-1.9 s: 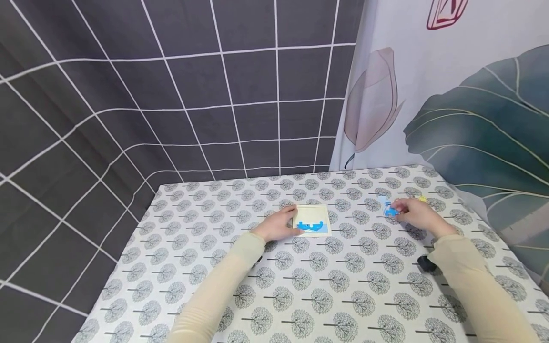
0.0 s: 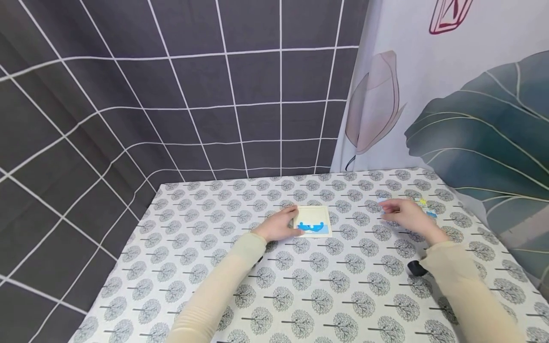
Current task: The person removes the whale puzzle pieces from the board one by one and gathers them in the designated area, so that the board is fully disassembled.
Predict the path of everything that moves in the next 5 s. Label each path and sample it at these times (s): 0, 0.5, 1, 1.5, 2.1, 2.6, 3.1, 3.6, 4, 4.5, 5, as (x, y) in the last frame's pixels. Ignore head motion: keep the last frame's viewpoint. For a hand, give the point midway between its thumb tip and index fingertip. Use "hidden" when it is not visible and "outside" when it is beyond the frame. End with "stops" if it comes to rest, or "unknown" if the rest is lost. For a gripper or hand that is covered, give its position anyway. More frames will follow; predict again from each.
right hand: (384, 210) (364, 210) (344, 216) (331, 220) (326, 225) stops

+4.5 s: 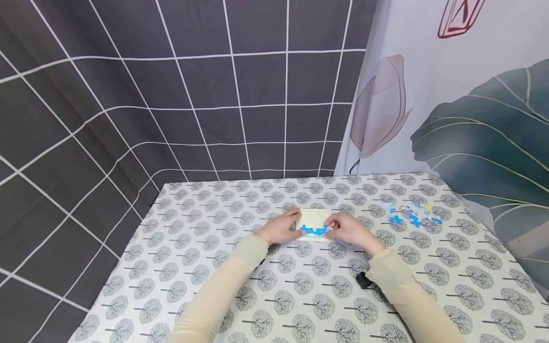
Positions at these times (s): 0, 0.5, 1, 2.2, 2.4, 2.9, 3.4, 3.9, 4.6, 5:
light blue corner puzzle piece: (325, 231) (325, 230) (324, 230) (324, 228) (324, 228) (324, 228) (325, 229) (327, 228) (338, 225) (355, 223)
right hand: (329, 233) (329, 232) (328, 232) (328, 231) (328, 231) (329, 231) (329, 229) (331, 225) (344, 222) (360, 219)

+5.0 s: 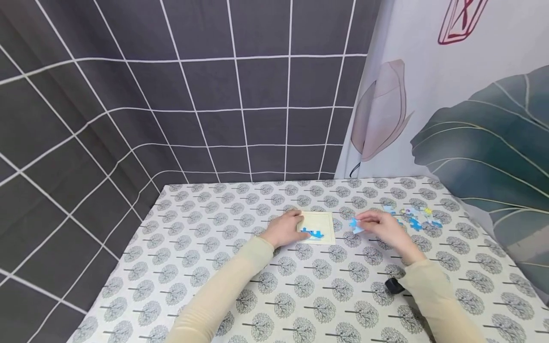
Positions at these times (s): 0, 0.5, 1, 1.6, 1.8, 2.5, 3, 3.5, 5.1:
light blue corner puzzle piece: (356, 226) (377, 222) (394, 219) (410, 219) (416, 218) (435, 220) (439, 227) (442, 237) (440, 237)
right hand: (361, 222) (382, 217) (400, 215) (418, 216) (423, 217) (442, 219) (446, 227) (449, 238) (451, 238)

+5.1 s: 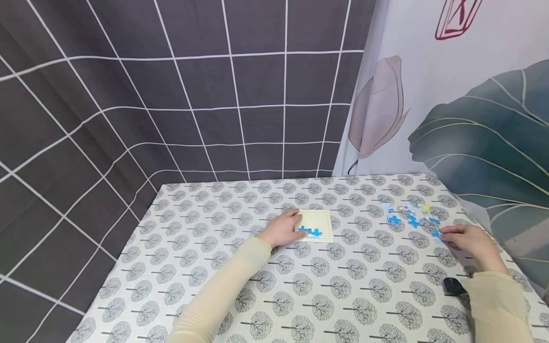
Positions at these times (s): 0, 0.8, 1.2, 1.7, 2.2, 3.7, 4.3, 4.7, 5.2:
right hand: (449, 235) (435, 217) (404, 211) (360, 218) (337, 222) (317, 233) stops

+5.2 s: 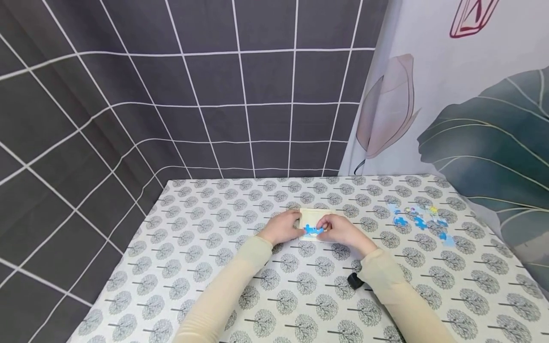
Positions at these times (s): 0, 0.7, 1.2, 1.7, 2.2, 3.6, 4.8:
blue and white edge puzzle piece: (318, 232) (318, 231) (319, 231) (319, 231) (321, 231) (382, 226) (427, 236)
right hand: (322, 235) (322, 234) (324, 234) (324, 233) (327, 232) (392, 224) (438, 232)

